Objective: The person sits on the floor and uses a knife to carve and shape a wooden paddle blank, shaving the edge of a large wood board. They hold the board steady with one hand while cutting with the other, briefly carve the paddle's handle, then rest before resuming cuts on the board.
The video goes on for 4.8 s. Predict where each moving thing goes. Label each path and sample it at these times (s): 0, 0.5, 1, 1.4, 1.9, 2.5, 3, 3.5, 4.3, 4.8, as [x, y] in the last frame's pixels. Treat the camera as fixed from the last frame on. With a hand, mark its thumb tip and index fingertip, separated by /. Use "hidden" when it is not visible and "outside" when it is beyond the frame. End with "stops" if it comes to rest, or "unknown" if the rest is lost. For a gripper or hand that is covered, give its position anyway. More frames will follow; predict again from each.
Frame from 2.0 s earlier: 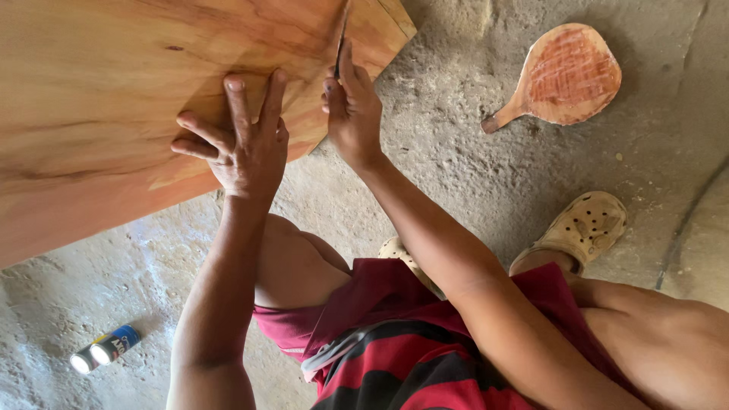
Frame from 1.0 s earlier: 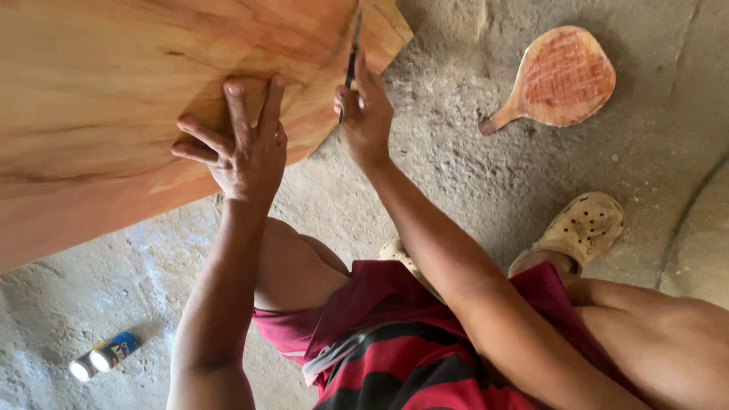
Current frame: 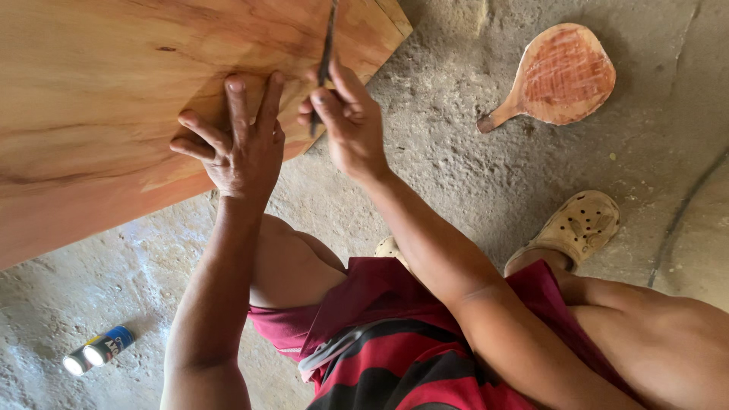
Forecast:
black-handled knife: [326, 63] [333, 62] [316, 63] [320, 67] [337, 73] [315, 67] [318, 69] [314, 67] [310, 70] [297, 71]
right hand: [325, 95]/[328, 56] [327, 83]/[318, 68] [309, 82]/[296, 69] [318, 105]/[327, 60] [331, 83]/[323, 73] [310, 78]/[299, 63] [314, 88]/[312, 51] [305, 88]/[311, 53] [298, 88]/[299, 48] [290, 92]/[296, 45]

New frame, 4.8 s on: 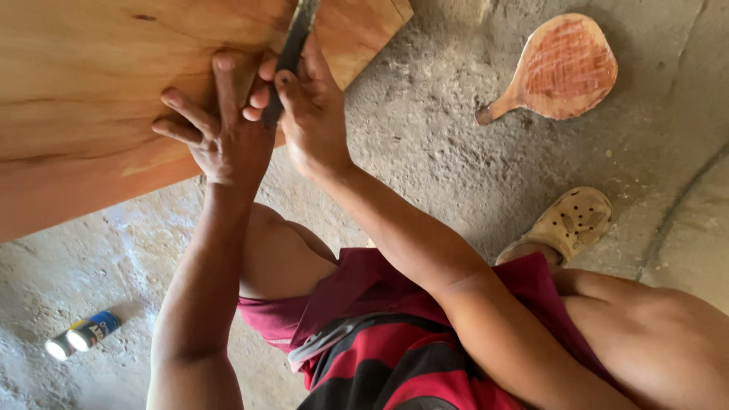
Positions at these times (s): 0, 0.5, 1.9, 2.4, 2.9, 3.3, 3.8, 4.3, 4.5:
black-handled knife: [292, 52] [321, 52] [329, 54] [295, 46] [319, 43] [333, 51] [336, 47] [322, 44] [330, 38]
left hand: [264, 107]/[252, 69] [255, 106]/[259, 70] [238, 110]/[254, 72] [256, 108]/[255, 70] [248, 108]/[257, 67] stops
right hand: [283, 74]/[291, 25] [301, 72]/[305, 32] [317, 69]/[324, 31] [290, 78]/[306, 27] [310, 58]/[307, 28] [321, 71]/[336, 25] [320, 68]/[330, 25] [312, 72]/[336, 20] [333, 62]/[343, 19]

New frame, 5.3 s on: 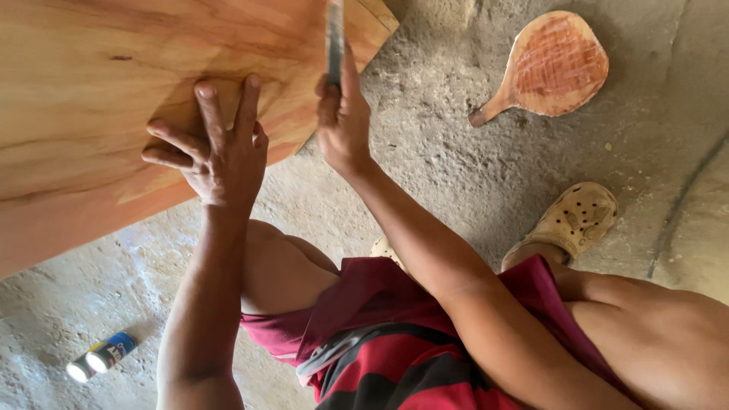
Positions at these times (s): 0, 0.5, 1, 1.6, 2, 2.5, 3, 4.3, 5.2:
black-handled knife: [334, 57] [318, 56] [313, 55] [361, 68] [335, 63] [346, 67] [336, 65] [315, 62] [357, 77]
right hand: [330, 90]/[341, 44] [323, 86]/[333, 46] [316, 80]/[326, 36] [359, 78]/[365, 53] [319, 74]/[325, 47] [341, 80]/[346, 48] [328, 85]/[337, 48] [309, 92]/[322, 46] [352, 78]/[340, 75]

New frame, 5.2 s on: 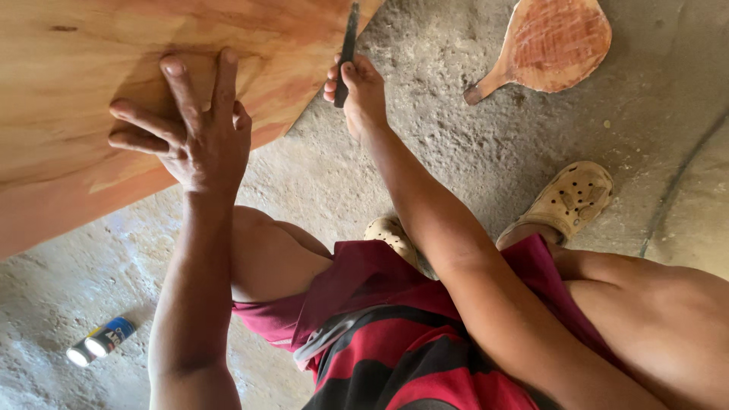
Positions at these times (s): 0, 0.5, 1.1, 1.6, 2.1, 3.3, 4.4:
black-handled knife: [347, 51] [333, 43] [322, 43] [340, 45] [338, 47] [355, 44] [354, 38]
right hand: [342, 52]/[330, 50] [326, 52]/[310, 51] [322, 54]/[311, 57] [334, 51]/[322, 52] [330, 50]/[325, 53] [345, 54]/[344, 62] [355, 57]/[346, 67]

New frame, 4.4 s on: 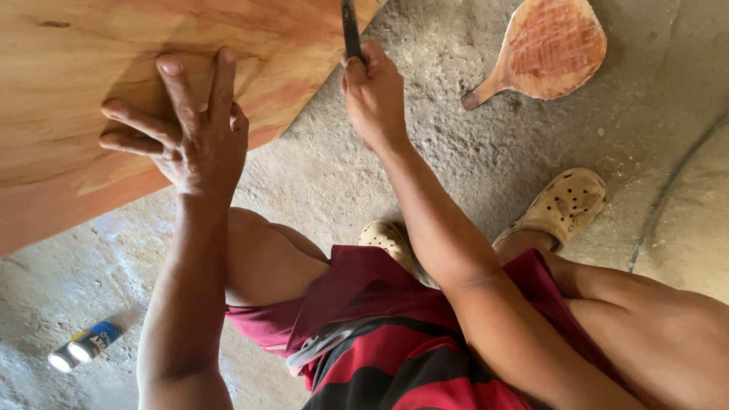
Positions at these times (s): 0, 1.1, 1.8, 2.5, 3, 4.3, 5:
black-handled knife: [352, 41] [328, 48] [324, 48] [329, 47] [330, 47] [325, 41] [309, 47]
right hand: [352, 61]/[343, 70] [318, 60]/[309, 60] [317, 56]/[310, 56] [320, 56]/[314, 58] [323, 58]/[318, 59] [319, 58]/[311, 60] [305, 60]/[296, 63]

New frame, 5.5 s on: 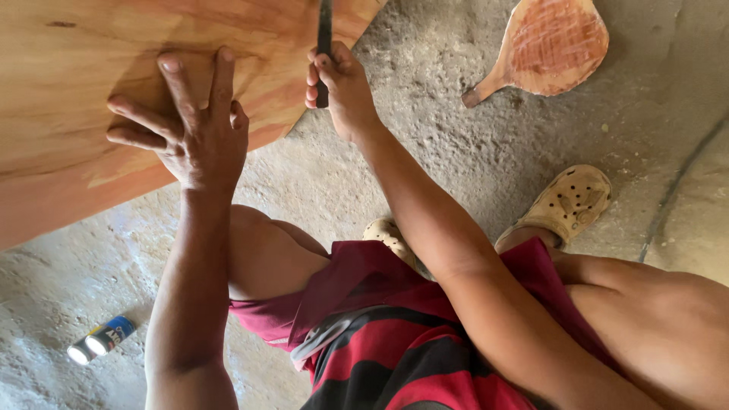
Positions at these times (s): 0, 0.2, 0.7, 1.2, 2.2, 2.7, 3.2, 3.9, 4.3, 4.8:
black-handled knife: [325, 43] [330, 43] [326, 46] [341, 46] [322, 44] [321, 48] [314, 46] [326, 46] [300, 45] [363, 65]
left hand: [210, 111]/[220, 70] [209, 110]/[219, 69] [208, 109]/[218, 68] [209, 109]/[220, 68] [209, 113]/[218, 73] [209, 114]/[218, 72] [206, 114]/[217, 74] [205, 116]/[213, 73] [207, 120]/[211, 77] [226, 132]/[211, 88]
right hand: [316, 55]/[309, 60] [327, 49]/[319, 53] [321, 56]/[314, 62] [329, 51]/[323, 56] [317, 61]/[312, 66] [314, 62]/[310, 69] [309, 64]/[303, 68] [317, 57]/[310, 63] [301, 60]/[292, 62] [361, 73]/[360, 60]

